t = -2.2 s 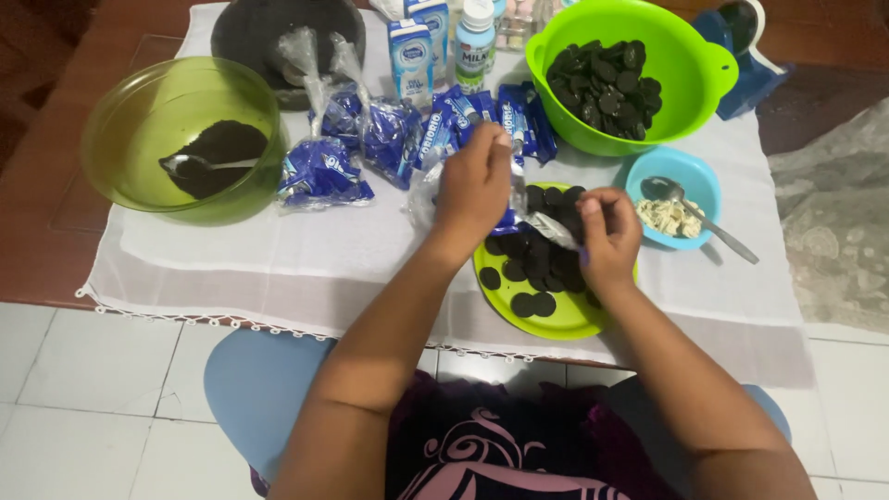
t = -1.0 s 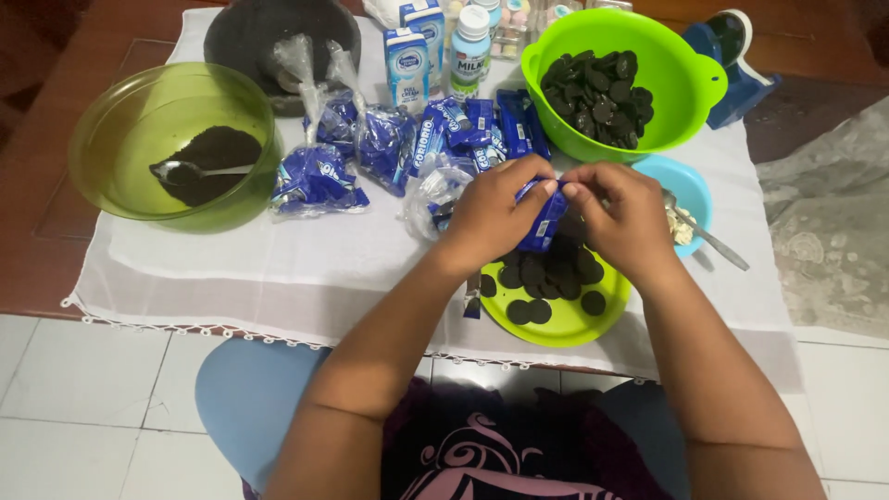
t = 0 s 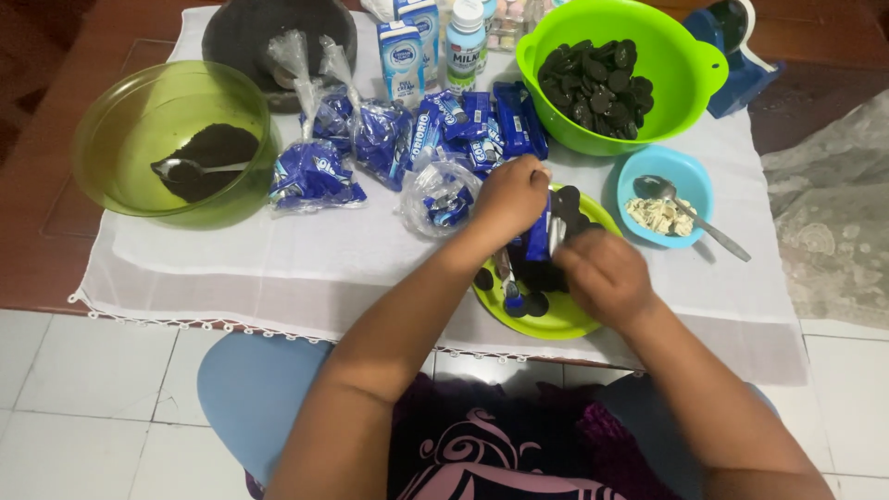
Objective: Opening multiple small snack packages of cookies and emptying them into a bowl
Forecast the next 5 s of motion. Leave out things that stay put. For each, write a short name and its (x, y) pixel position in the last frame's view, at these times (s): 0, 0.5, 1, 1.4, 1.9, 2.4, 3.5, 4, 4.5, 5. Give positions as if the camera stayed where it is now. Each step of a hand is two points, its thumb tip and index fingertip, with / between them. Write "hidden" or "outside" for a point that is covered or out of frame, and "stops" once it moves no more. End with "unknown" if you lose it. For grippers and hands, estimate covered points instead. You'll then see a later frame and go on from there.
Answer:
blue cookie packet: (510, 285) (502, 277) (490, 270) (482, 272) (437, 274) hidden hidden hidden hidden hidden
blue cookie packet: (539, 233) (534, 239) (536, 244) (533, 244) (473, 226) (449, 266) (481, 278) (504, 285) (503, 267) (492, 271)
blue cookie packet: (514, 122) (514, 122) (514, 122) (514, 122) (514, 122) (519, 124) (538, 239) (532, 227) (526, 219) (526, 234)
left hand: (540, 173)/(543, 180) (528, 177)/(524, 183) (533, 187)/(523, 186) (530, 184)/(522, 175) (455, 177)/(445, 133) (474, 175)/(454, 145) (545, 187)/(549, 187) (539, 166)/(537, 171) (523, 164)/(521, 172) (516, 178)/(511, 173)
right hand: (572, 255)/(558, 251) (555, 333)/(547, 325) (589, 281)/(590, 282) (597, 274)/(597, 276) (571, 209)/(578, 191) (531, 169)/(533, 161) (549, 195)/(553, 191) (545, 228)/(542, 233) (555, 327)/(548, 329) (608, 258)/(610, 256)

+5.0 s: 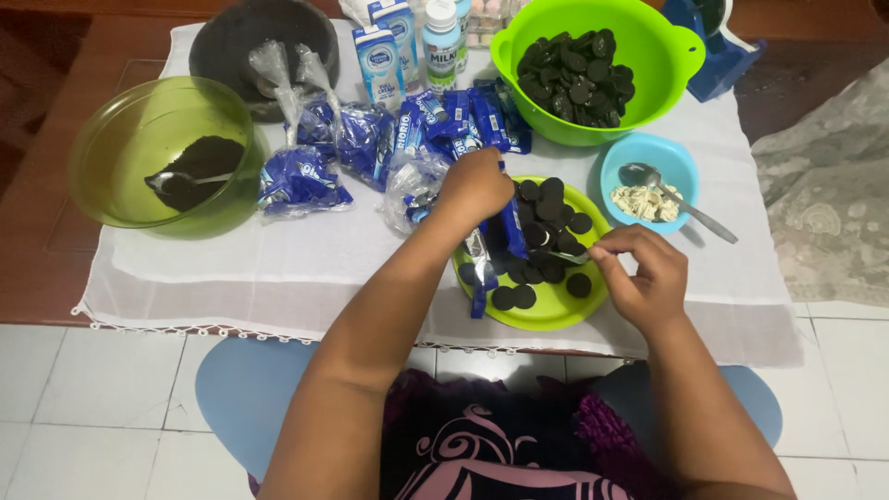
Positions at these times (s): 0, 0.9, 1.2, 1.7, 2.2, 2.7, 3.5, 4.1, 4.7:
blue cookie packet: (511, 229) (438, 215) (433, 225) (456, 232) hidden hidden hidden hidden hidden
blue cookie packet: (488, 118) (488, 118) (487, 116) (513, 145) (531, 208) (539, 236) (514, 226) (510, 243) (538, 206)
left hand: (500, 174)/(496, 169) (422, 153)/(400, 117) (430, 143)/(409, 122) (484, 133)/(460, 115) (531, 182)/(543, 173) (537, 179)/(544, 182) (512, 165)/(511, 167) (511, 185)/(500, 185) (550, 136)/(562, 134)
right hand: (590, 248)/(593, 246) (529, 155)/(528, 161) (488, 150)/(505, 128) (528, 185)/(543, 144) (549, 185)/(549, 173) (557, 195)/(547, 193) (543, 314)/(535, 312) (571, 283)/(571, 280) (544, 211)/(556, 209)

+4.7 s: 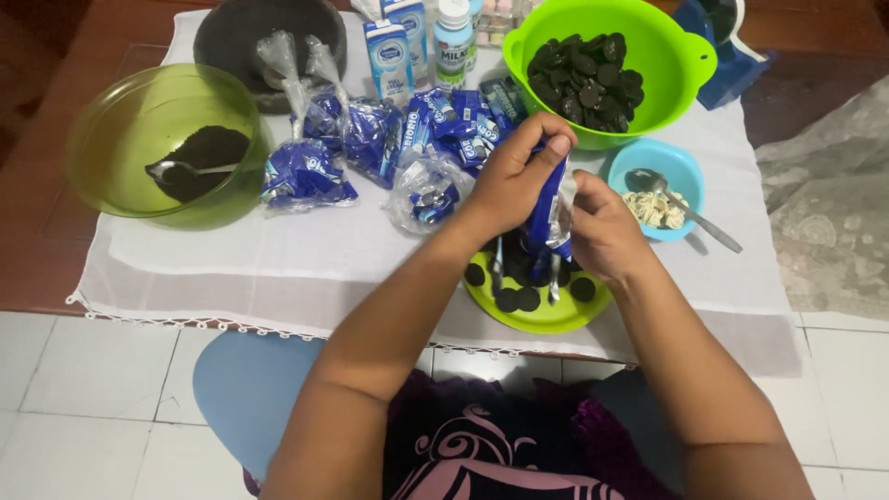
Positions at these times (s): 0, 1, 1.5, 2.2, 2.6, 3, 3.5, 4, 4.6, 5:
blue cookie packet: (550, 208) (487, 132) (422, 145) (424, 213) (407, 212) (410, 208) hidden hidden hidden hidden
blue cookie packet: hidden hidden hidden hidden hidden hidden hidden (473, 153) (475, 150) (516, 147)
open clear plastic bag of wrappers: (428, 194) (425, 194) (426, 205) (423, 214) (417, 213) (415, 202) (414, 205) (409, 199) (407, 204) (400, 216)
left hand: (565, 139)/(577, 137) (408, 200)/(400, 191) (418, 217)/(417, 196) (417, 204)/(408, 185) (402, 207)/(404, 198) (395, 207)/(397, 198) (401, 214)/(400, 185) (387, 202)/(377, 197) (401, 213)/(379, 205) (461, 217)/(458, 199)
right hand: (554, 214)/(566, 212) (464, 121)/(484, 105) (420, 138)/(433, 144) (438, 207)/(430, 204) (420, 206)/(419, 195) (420, 218)/(405, 209) (420, 246)/(419, 214) (475, 143)/(472, 116) (474, 135)/(473, 129) (544, 118)/(545, 116)

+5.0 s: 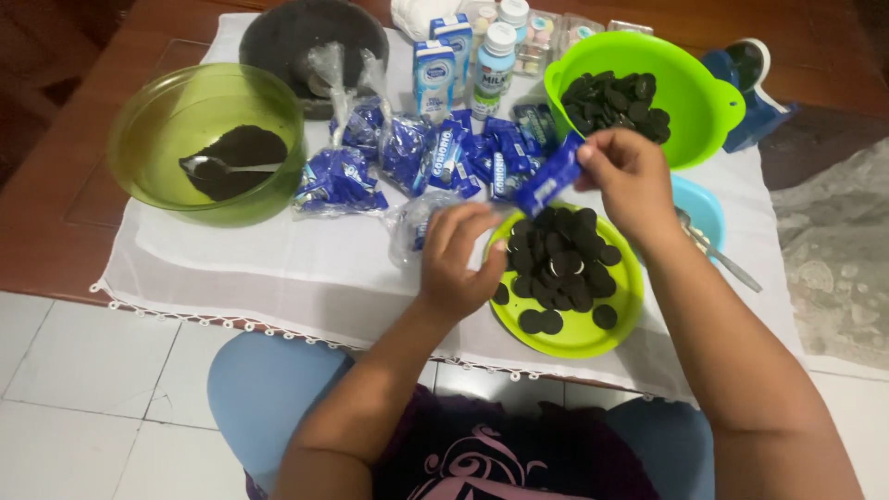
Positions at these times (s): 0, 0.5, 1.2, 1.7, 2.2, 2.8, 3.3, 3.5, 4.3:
blue cookie packet: (550, 175) (571, 241) (573, 264) (543, 215) (551, 256) (541, 257) (532, 258) (596, 228) (660, 227)
blue cookie packet: hidden hidden hidden hidden hidden hidden hidden (524, 149) (501, 138)
left hand: (500, 240)/(498, 222) (571, 213)/(580, 204) (585, 203)/(590, 211) (545, 158)/(553, 170) (573, 193)/(570, 200) (590, 214)/(590, 214) (570, 192)/(566, 198) (623, 174)/(627, 173) (517, 152)/(516, 156)
right hand: (581, 150)/(581, 148) (586, 222)/(595, 204) (600, 217)/(594, 223) (561, 354)/(559, 354) (651, 254)/(650, 257) (625, 254)/(619, 248) (631, 250)/(626, 247) (633, 231)/(629, 231) (661, 218)/(656, 205)

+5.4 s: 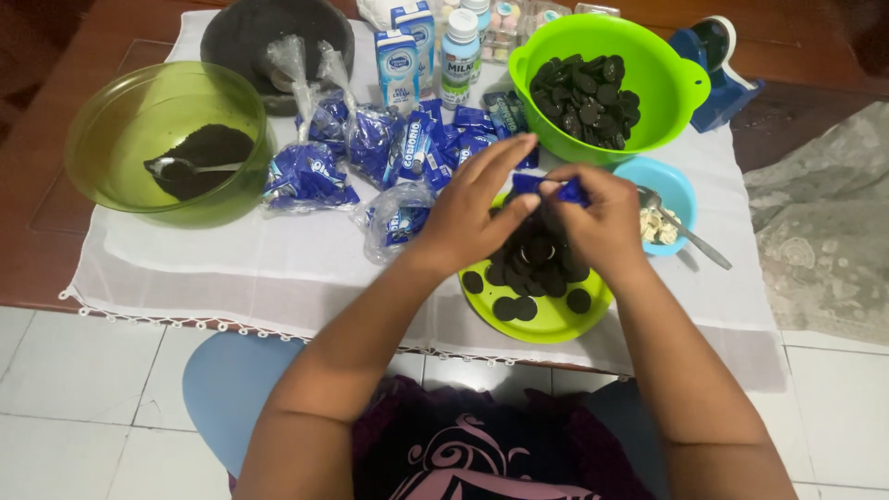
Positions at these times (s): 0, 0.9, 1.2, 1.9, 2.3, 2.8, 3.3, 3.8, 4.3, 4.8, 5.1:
blue cookie packet: (572, 193) (562, 290) (559, 325) (585, 297) hidden hidden hidden hidden hidden hidden hidden
blue cookie packet: (535, 183) (514, 203) (508, 216) (501, 279) (502, 255) (615, 190) (640, 203) (644, 200) (603, 203) hidden hidden
blue cookie packet: hidden (417, 147) (417, 147) (417, 147) (417, 147) (417, 147) (431, 108) (534, 119) (536, 197) (547, 190) (549, 188)
left hand: (535, 198)/(535, 139) (505, 137)/(516, 145) (503, 157)/(508, 164) (486, 224)/(481, 227) (496, 202)/(501, 195) (534, 134)/(527, 110) (446, 131)/(439, 135) (520, 108)/(528, 65) (531, 192)/(499, 128) (543, 199)/(547, 161) (565, 186)/(564, 180)
right hand: (544, 189)/(547, 180) (550, 269)/(530, 258) (554, 315)/(533, 298) (563, 287)/(566, 283) (579, 254)/(589, 260) (615, 182)/(617, 169) (592, 198)/(617, 174) (623, 181)/(603, 174) (569, 202)/(576, 196) (576, 193)/(578, 192) (573, 190)/(570, 181)

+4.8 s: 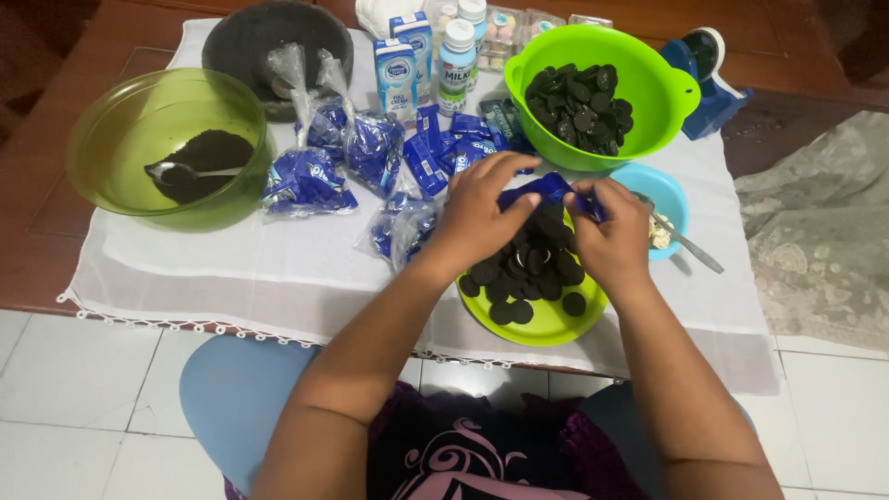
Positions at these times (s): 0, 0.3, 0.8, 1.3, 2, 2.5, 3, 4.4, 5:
blue cookie packet: (539, 190) (540, 188) (532, 245) (512, 210) (483, 247) (483, 244) (521, 200) (416, 152) (406, 198)
open clear plastic bag of wrappers: (404, 229) (404, 229) (404, 229) (404, 229) (404, 229) (404, 229) (404, 229) (397, 208) (387, 222)
left hand: (535, 200)/(539, 163) (556, 187)/(556, 181) (552, 175)/(553, 181) (514, 147)/(516, 156) (491, 199)/(487, 200) (491, 193)/(485, 198) (533, 140)/(537, 138) (437, 232)/(420, 190) (399, 221)/(389, 184)
right hand: (568, 194)/(570, 193) (565, 191)/(562, 182) (566, 213)/(554, 201) (533, 324)/(518, 303) (571, 266)/(584, 270) (588, 245)/(598, 257) (533, 179)/(551, 181) (440, 127)/(444, 112) (408, 206)/(407, 202)

